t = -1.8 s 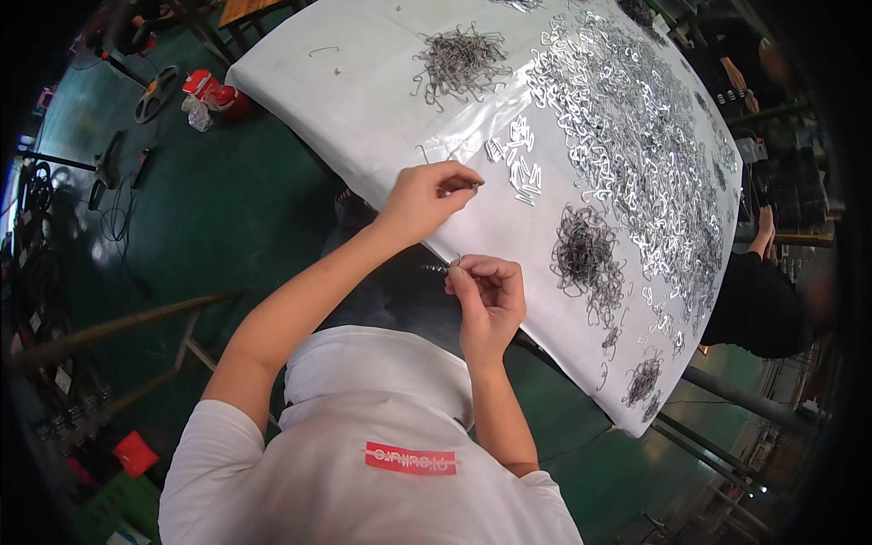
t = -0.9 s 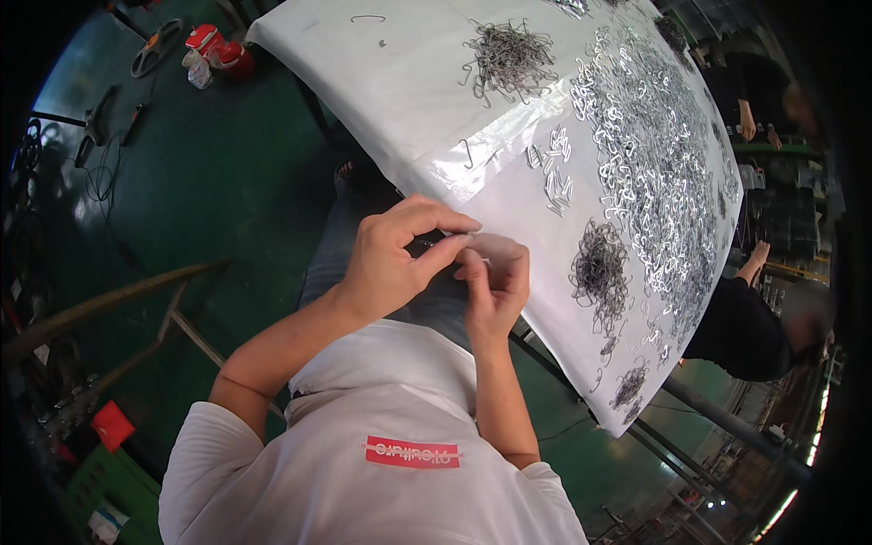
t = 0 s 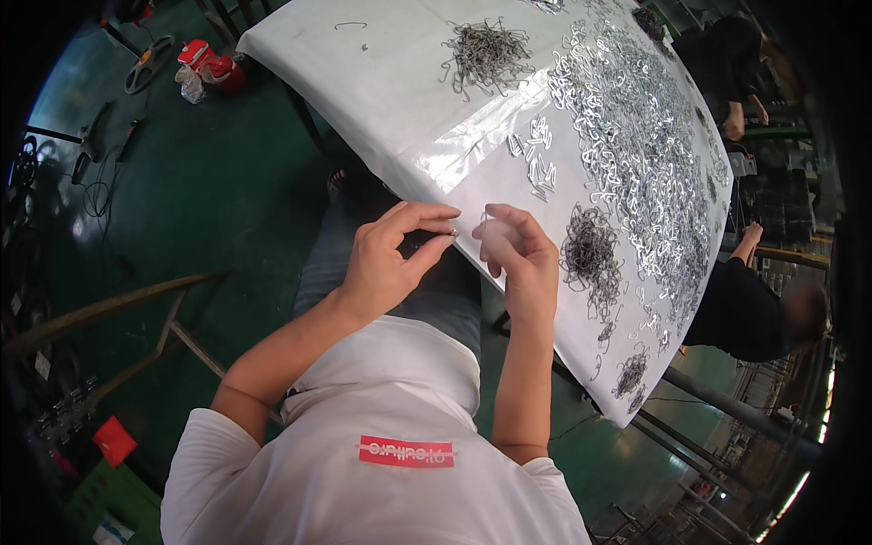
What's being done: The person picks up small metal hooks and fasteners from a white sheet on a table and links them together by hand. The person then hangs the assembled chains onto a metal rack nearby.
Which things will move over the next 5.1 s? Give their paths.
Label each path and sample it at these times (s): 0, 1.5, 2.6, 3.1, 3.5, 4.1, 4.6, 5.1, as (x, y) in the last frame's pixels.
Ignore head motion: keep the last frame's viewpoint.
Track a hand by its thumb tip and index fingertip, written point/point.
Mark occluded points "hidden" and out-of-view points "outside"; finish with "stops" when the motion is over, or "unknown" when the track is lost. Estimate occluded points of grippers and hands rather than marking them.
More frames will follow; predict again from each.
chain of linked metal hooks and clips: (439, 236) (469, 253) (435, 228) (429, 235) (444, 243) (454, 244) (471, 249) (469, 249)
flat silver clip: hidden (506, 142) (463, 229) (461, 235) (467, 239) (479, 243) hidden hidden
flat silver clip: hidden hidden hidden hidden hidden hidden (520, 143) (491, 192)
dark wire hook: hidden hidden (493, 114) (495, 110) (516, 150) (488, 244) hidden hidden
left hand: (445, 241)/(453, 213) (493, 150)/(496, 146) (455, 237)/(459, 223) (452, 242)/(457, 229) (462, 244)/(468, 233) (470, 246)/(476, 222) (509, 151)/(516, 147) (486, 194)/(488, 187)
right hand: (486, 228)/(486, 214) (474, 259)/(478, 255) (494, 121)/(494, 114) (494, 124)/(492, 129) (512, 162)/(507, 163) (497, 239)/(501, 238) (479, 253)/(482, 250) (477, 254)/(479, 251)

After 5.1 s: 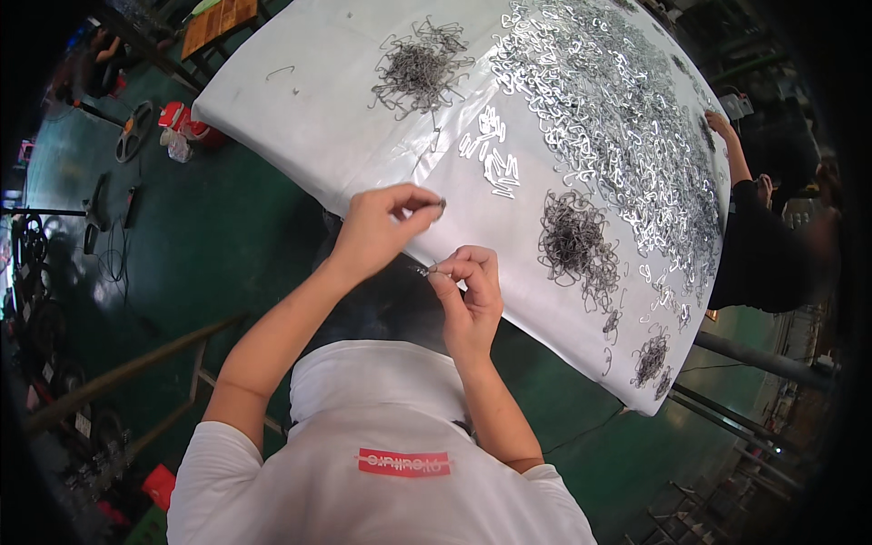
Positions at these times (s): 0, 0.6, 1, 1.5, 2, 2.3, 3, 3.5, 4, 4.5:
chain of linked metal hooks and clips: (424, 271) (409, 251) (381, 249) (380, 243) (413, 232) (429, 234) (415, 260) (431, 273) (412, 276) (398, 257)
flat silver clip: (440, 206) (415, 242) hidden hidden hidden hidden hidden hidden hidden hidden
flat silver clip: hidden hidden hidden hidden hidden hidden hidden hidden (450, 179) (398, 237)
dark wire hook: (436, 139) (436, 139) (446, 144) (457, 150) (441, 224) hidden hidden hidden hidden hidden
left hand: (435, 209)/(438, 200) (403, 254)/(406, 238) (397, 253)/(396, 238) (398, 244)/(396, 229) (420, 240)/(415, 233) (415, 246)/(410, 235) (411, 215)/(411, 202) (483, 140)/(480, 131) (442, 186)/(446, 177) (387, 249)/(391, 234)
right hand: (432, 274)/(435, 270) (417, 260)/(421, 253) (460, 142)/(457, 138) (463, 149)/(465, 154) (452, 225)/(455, 223) (447, 229)/(448, 224) (435, 258)/(439, 257) (433, 277)/(437, 275) (423, 273)/(428, 269) (398, 262)/(405, 256)

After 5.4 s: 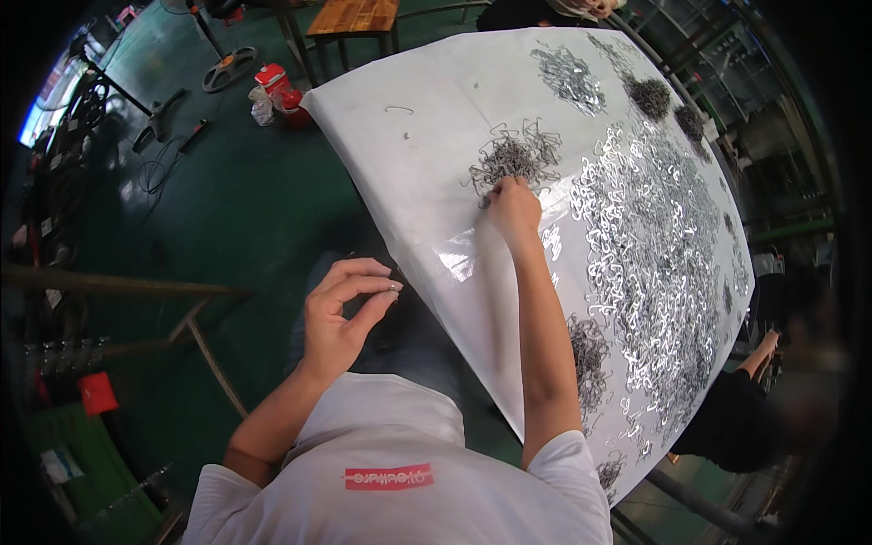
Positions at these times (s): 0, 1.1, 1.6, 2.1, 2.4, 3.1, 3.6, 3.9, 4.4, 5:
chain of linked metal hooks and clips: (392, 286) (308, 221) (170, 197) (93, 337) (60, 369) (57, 434) (47, 425) hidden hidden hidden
left hand: (385, 297)/(391, 287) (308, 232)/(300, 221) (191, 251)/(179, 244) (303, 403)/(303, 403) (324, 397)/(318, 397) (317, 396)/(315, 399) (321, 390)/(320, 396) stops
right hand: (493, 193)/(498, 192) (315, 209)/(320, 209) (166, 189)/(168, 185) (23, 265)/(25, 262) unknown

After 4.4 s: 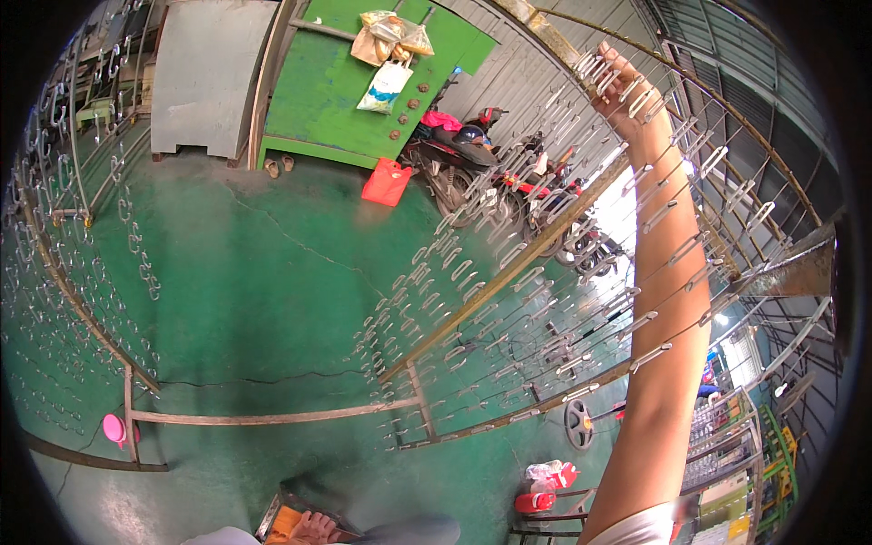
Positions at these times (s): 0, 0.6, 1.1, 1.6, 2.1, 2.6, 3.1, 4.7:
long chain of silver clips: hidden hidden (375, 292) (375, 292) (375, 292) (370, 301) (339, 319) hidden
left hand: (336, 534)/(325, 526) (337, 535)/(327, 526) (339, 536)/(330, 528) (335, 522)/(332, 514) (355, 326)/(353, 306) (336, 324)/(338, 319) (311, 357)/(317, 352) outside
right hand: (607, 52)/(599, 48) (604, 42)/(594, 42) (611, 85)/(594, 90) (428, 412)/(427, 406) (488, 525)/(487, 524) (459, 533)/(458, 532) (441, 538)/(441, 537) outside

